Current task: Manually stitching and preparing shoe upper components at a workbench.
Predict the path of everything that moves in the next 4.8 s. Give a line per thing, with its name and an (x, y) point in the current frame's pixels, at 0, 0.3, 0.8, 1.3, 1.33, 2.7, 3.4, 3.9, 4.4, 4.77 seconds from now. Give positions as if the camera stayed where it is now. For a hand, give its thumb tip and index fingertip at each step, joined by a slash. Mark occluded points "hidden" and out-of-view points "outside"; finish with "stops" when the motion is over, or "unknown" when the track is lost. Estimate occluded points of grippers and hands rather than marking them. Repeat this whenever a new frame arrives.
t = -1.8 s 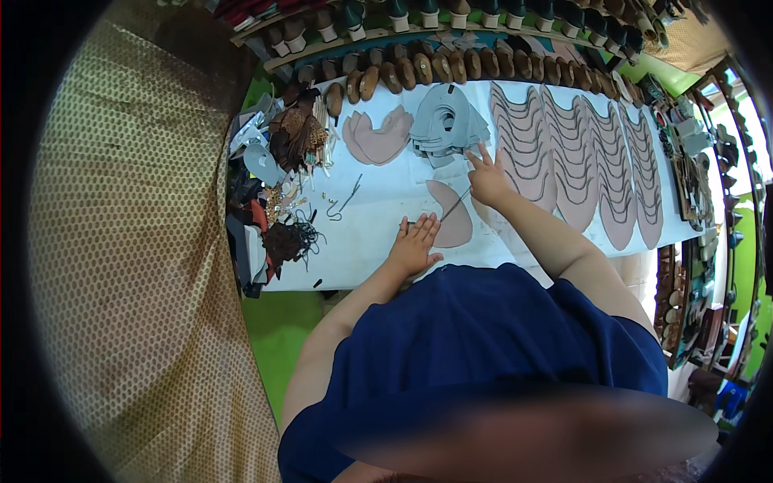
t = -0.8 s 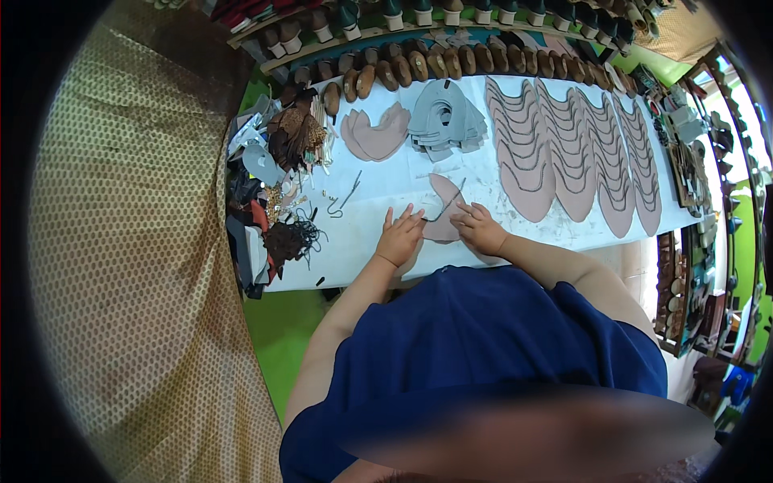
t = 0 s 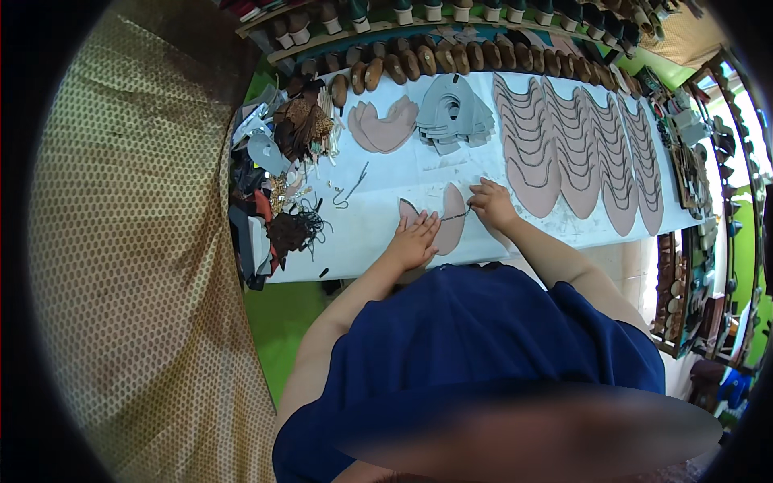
thin dark reinforcement tape: (440, 220) (440, 219) (442, 215) (444, 208) (444, 208) (444, 203) (431, 223) stops
left hand: (435, 249)/(438, 219) (434, 251)/(437, 221) (439, 239)/(439, 210) (442, 242)/(443, 212) (442, 243)/(443, 212) (444, 230)/(446, 199) (376, 254)/(360, 227) (380, 260)/(365, 225) stops
right hand: (475, 208)/(472, 204) (472, 200)/(471, 197) (466, 194)/(466, 193) (455, 189)/(454, 184) (455, 189)/(453, 184) (453, 187)/(456, 184) (456, 215)/(448, 187) (446, 242)/(437, 212) (424, 231)/(419, 207) (411, 220)/(409, 192)

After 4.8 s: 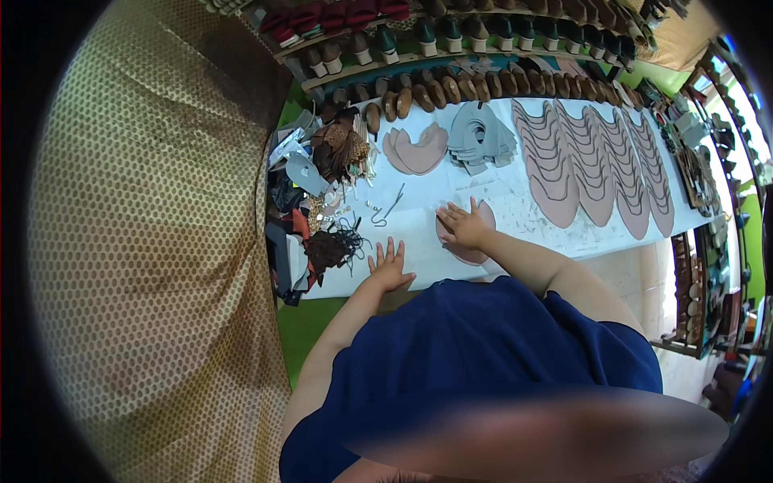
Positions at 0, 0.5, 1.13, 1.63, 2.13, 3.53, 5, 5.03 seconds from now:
pink U-shaped shoe upper: (465, 252) (467, 247) (580, 206) (596, 194) (592, 222) (601, 223) stops
thin dark reinforcement tape: (464, 236) (464, 235) hidden hidden (582, 211) hidden hidden hidden
pink U-shaped shoe upper: (417, 157) (417, 157) (417, 157) (417, 157) (417, 157) (417, 157) (399, 95) (399, 104)
right hand: (444, 238)/(441, 213) (485, 258)/(474, 248) (595, 202)/(587, 191) (602, 198)/(593, 192) (591, 238)/(584, 227) (436, 189)/(431, 180) (426, 108)/(427, 102) (427, 119)/(426, 112)

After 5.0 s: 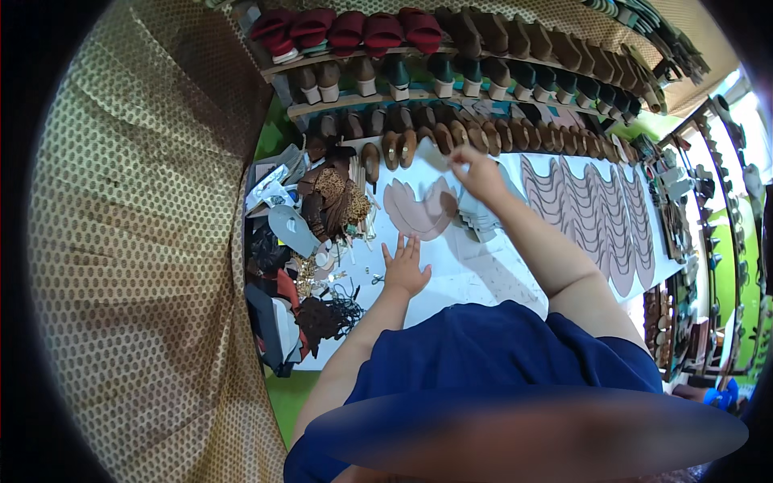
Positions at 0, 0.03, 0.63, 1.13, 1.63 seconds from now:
pink U-shaped shoe upper: (435, 157) (435, 169) (472, 299) (493, 315) (496, 317)
left hand: (430, 266)/(419, 237) (428, 266)/(417, 237) (421, 259)/(416, 232) (385, 283)/(361, 269) (375, 335)/(355, 325)
right hand: (454, 169)/(455, 161) (453, 183)/(453, 174) (490, 303)/(483, 295) (507, 312)/(499, 307) (504, 309)/(500, 304)

